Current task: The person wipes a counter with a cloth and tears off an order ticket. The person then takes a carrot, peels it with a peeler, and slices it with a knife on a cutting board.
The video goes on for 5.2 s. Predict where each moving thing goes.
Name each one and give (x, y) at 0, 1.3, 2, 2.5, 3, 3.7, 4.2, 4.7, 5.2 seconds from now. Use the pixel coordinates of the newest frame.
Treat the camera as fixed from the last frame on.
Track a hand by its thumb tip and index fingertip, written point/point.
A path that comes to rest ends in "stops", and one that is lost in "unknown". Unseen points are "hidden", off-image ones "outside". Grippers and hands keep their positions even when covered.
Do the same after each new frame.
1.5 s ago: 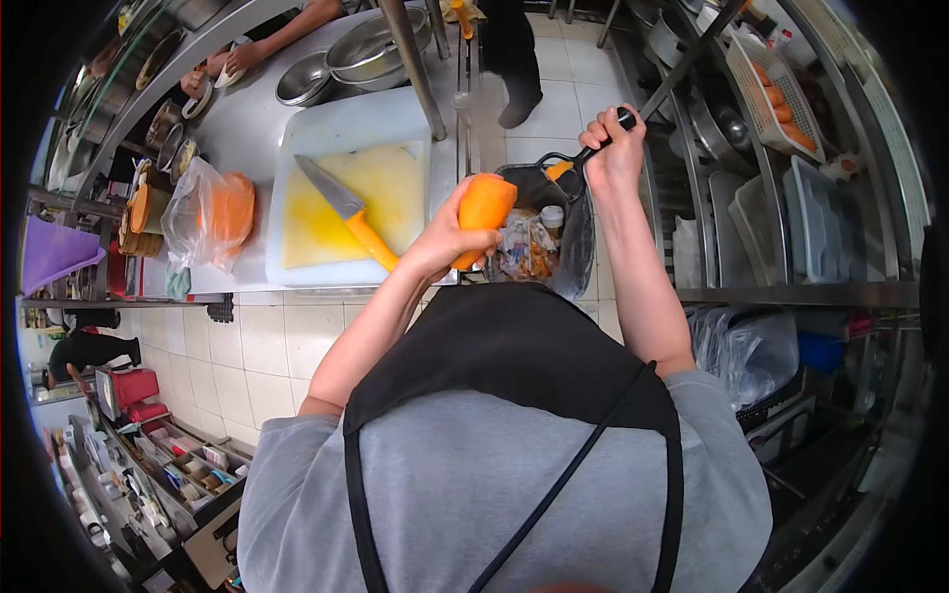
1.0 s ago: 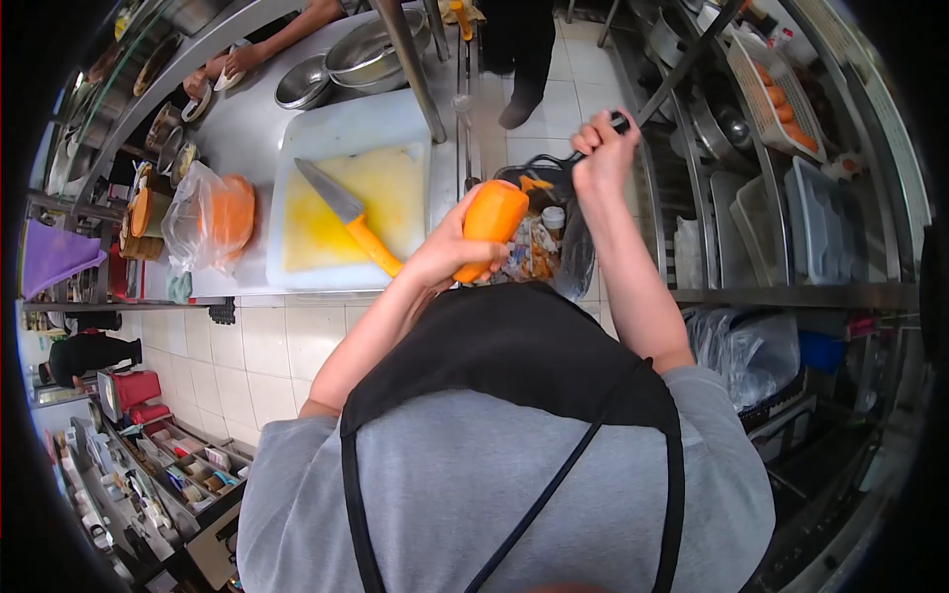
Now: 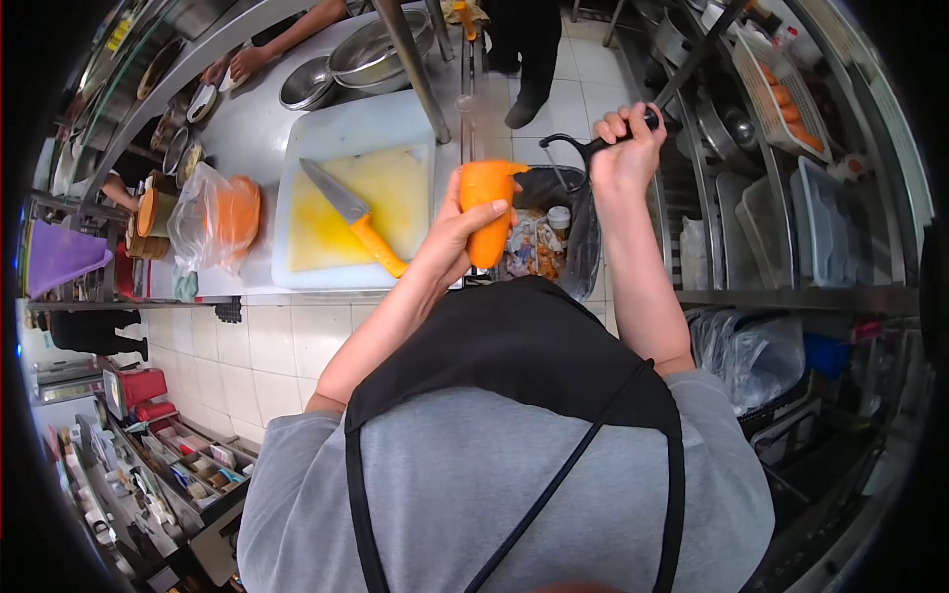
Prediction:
large carrot: (486, 211) (495, 222) (500, 224) (487, 231) (491, 234) (494, 238) (509, 226) (498, 229) (492, 225)
black Y-shaped peeler: (593, 147) (538, 161) (551, 169) (612, 161) (585, 160) (593, 163) (559, 167) (591, 159) (588, 162)
left hand: (504, 202)/(497, 167) (522, 229)/(508, 192) (521, 239)/(511, 198) (510, 244)/(506, 199) (511, 240)/(511, 202) (499, 239)/(514, 211) (536, 231)/(530, 198) (523, 244)/(519, 202) (496, 199)/(514, 194)
right hand: (638, 106)/(653, 109) (579, 96)/(595, 92) (585, 108)/(600, 106) (647, 118)/(661, 121) (628, 105)/(634, 110) (637, 114)/(642, 118) (617, 94)/(624, 97) (641, 101)/(648, 106) (644, 102)/(652, 107)

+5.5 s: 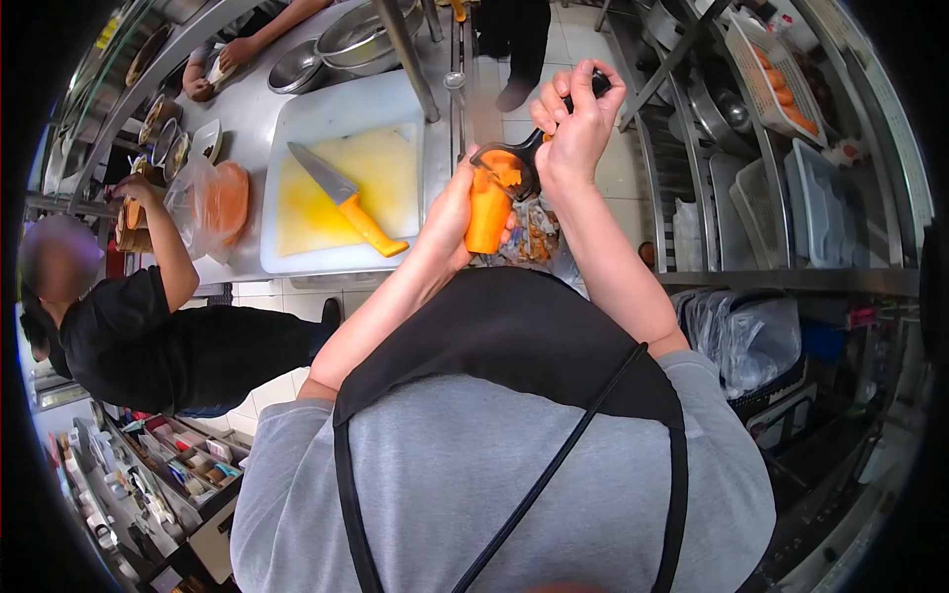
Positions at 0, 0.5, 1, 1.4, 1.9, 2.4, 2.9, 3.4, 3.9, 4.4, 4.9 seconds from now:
black Y-shaped peeler: (537, 139) (592, 134) (524, 154) (586, 127) (551, 132) (529, 149) (583, 132) (543, 146) (556, 142) (552, 142) (546, 147)
left hand: (467, 150)/(509, 172) (469, 157)/(515, 186) (474, 150)/(507, 167) (466, 148)/(506, 166) (488, 156)/(515, 181) (479, 148)/(510, 163) (481, 157)/(513, 184) (485, 151)/(518, 179) (484, 153)/(517, 183) (478, 148)/(515, 173) (478, 146)/(523, 169)
right hand: (586, 64)/(592, 65) (632, 85)/(635, 89) (555, 79)/(566, 81) (627, 76)/(635, 84) (587, 68)/(594, 75) (566, 76)/(572, 83) (623, 83)/(630, 89) (578, 80)/(583, 85) (599, 77)/(604, 82) (593, 77)/(600, 79) (592, 71)/(599, 75)

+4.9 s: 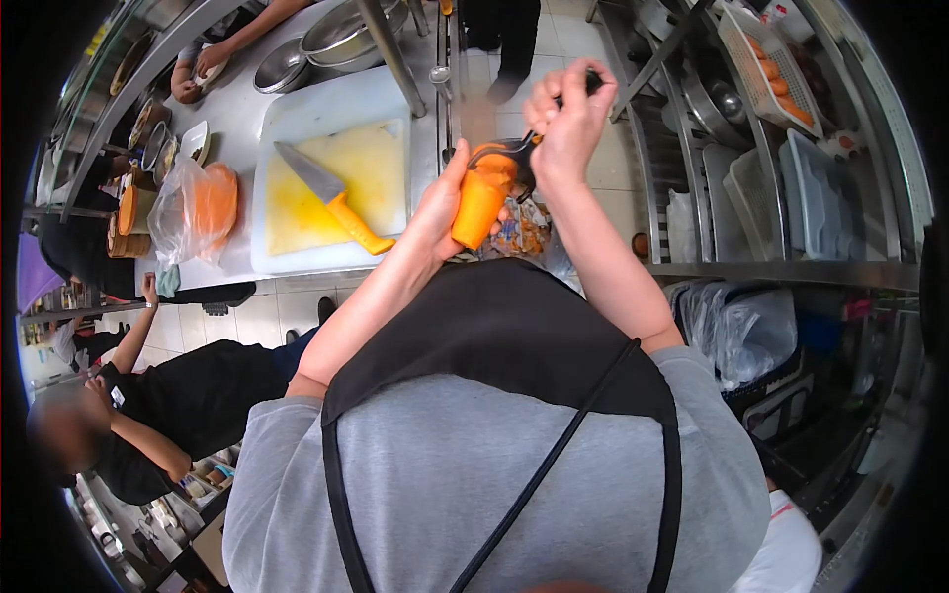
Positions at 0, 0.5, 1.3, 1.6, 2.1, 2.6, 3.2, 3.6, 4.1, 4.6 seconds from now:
large carrot: (482, 200) (476, 195) (483, 190) (483, 200) (482, 186) (464, 196) (506, 186) (502, 192) (501, 186) (450, 208)
black Y-shaped peeler: (529, 141) (576, 118) (552, 122) (562, 115) (572, 125) (593, 125) (585, 136) (617, 133) (590, 125) (568, 128)
left hand: (461, 141)/(508, 164) (456, 143)/(504, 167) (459, 135)/(510, 161) (465, 141)/(516, 176) (503, 174)/(497, 154) (474, 167)/(482, 159) (522, 161)/(535, 160) (514, 157)/(530, 161) (508, 145)/(537, 151) (441, 166)/(467, 174)
right hand: (577, 62)/(585, 66) (625, 59)/(637, 67) (600, 50)/(609, 53) (613, 52)/(613, 58) (624, 62)/(624, 68) (639, 89)/(645, 88) (610, 114)/(601, 112) (647, 105)/(640, 105) (563, 125)/(587, 103) (564, 108)/(574, 91)

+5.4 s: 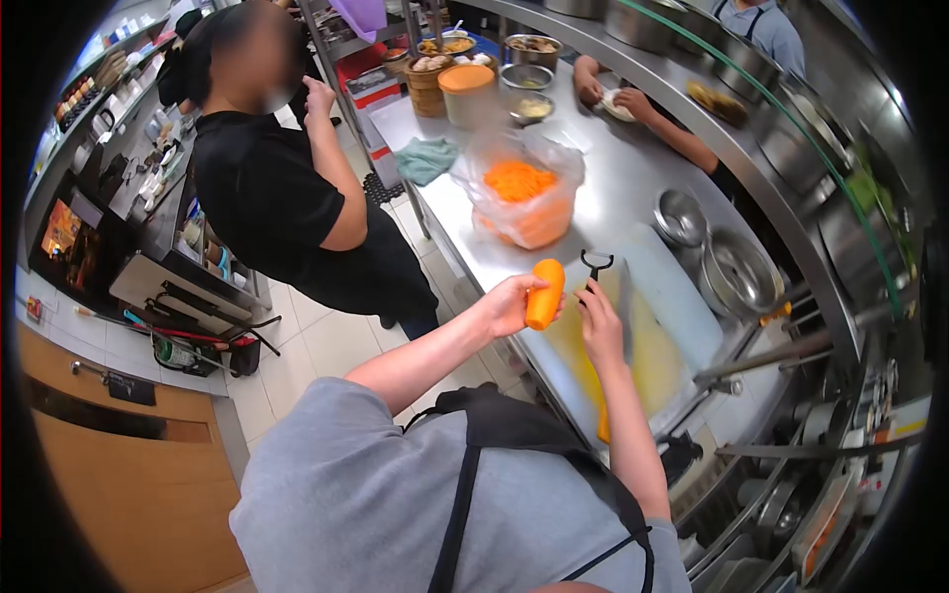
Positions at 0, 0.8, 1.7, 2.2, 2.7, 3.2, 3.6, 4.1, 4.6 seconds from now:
large carrot: (544, 294) (532, 245) (628, 339) (621, 300) (632, 369) stops
black Y-shaped peeler: (595, 276) (557, 250) (566, 261) stops
yellow-handled knife: (624, 334) (624, 334) (618, 407) (622, 455) (622, 453) (605, 444) (606, 432) stops
left hand: (542, 281)/(557, 281) (533, 233)/(550, 242) (622, 343)/(639, 326) (614, 302)/(629, 283) (620, 363)/(649, 362) (637, 367)/(644, 359) (637, 363)/(645, 359) stops
right hand: (583, 308)/(580, 291) (533, 279)/(529, 268) (615, 428)/(626, 421) (617, 461)/(633, 459) (617, 465)/(632, 462) (598, 457)/(613, 454) (593, 464)/(612, 454) (585, 474)/(606, 460) (592, 470)/(612, 453)

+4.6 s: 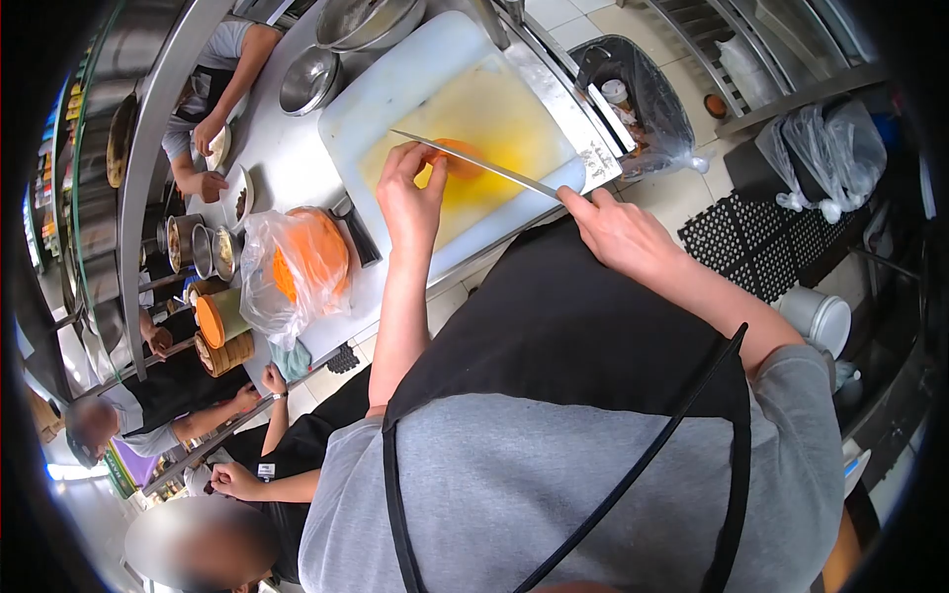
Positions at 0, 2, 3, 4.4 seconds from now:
large carrot: (455, 159) (457, 155) (430, 179) (407, 165)
yellow-handled knife: (549, 193) (499, 143) (522, 152) (584, 180)
carrot slice: hidden (461, 97) (461, 97) (478, 118)
left hand: (439, 161)/(432, 146) (445, 162)/(437, 151) (419, 192)/(398, 175) (492, 128)/(486, 124)
right hand: (594, 224)/(573, 193) (533, 172)/(524, 163) (540, 175)/(541, 158) (612, 202)/(616, 188)

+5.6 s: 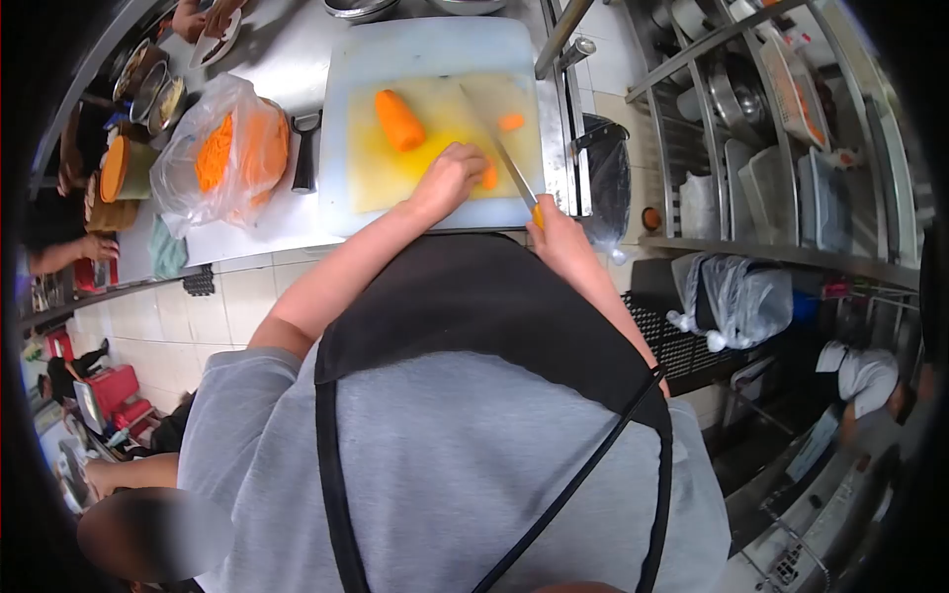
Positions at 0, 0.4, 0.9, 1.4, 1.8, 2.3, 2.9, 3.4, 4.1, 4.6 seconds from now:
yellow-handled knife: (529, 200) (525, 195) (516, 190) (514, 194) (513, 195) (510, 189) (514, 187) (515, 191) (505, 172) (501, 165)
carrot slice: (488, 175) (481, 175) (471, 173) (463, 174) (466, 175) (463, 177) (468, 168) stops
right hand: (538, 223)/(543, 210) (524, 220)/(537, 208) (516, 214)/(529, 203) (516, 217)/(524, 205) (517, 216)/(524, 205) (515, 210)/(520, 202) (516, 214)/(530, 203) (517, 216)/(531, 205) (512, 197)/(517, 187) (504, 193)/(517, 181)

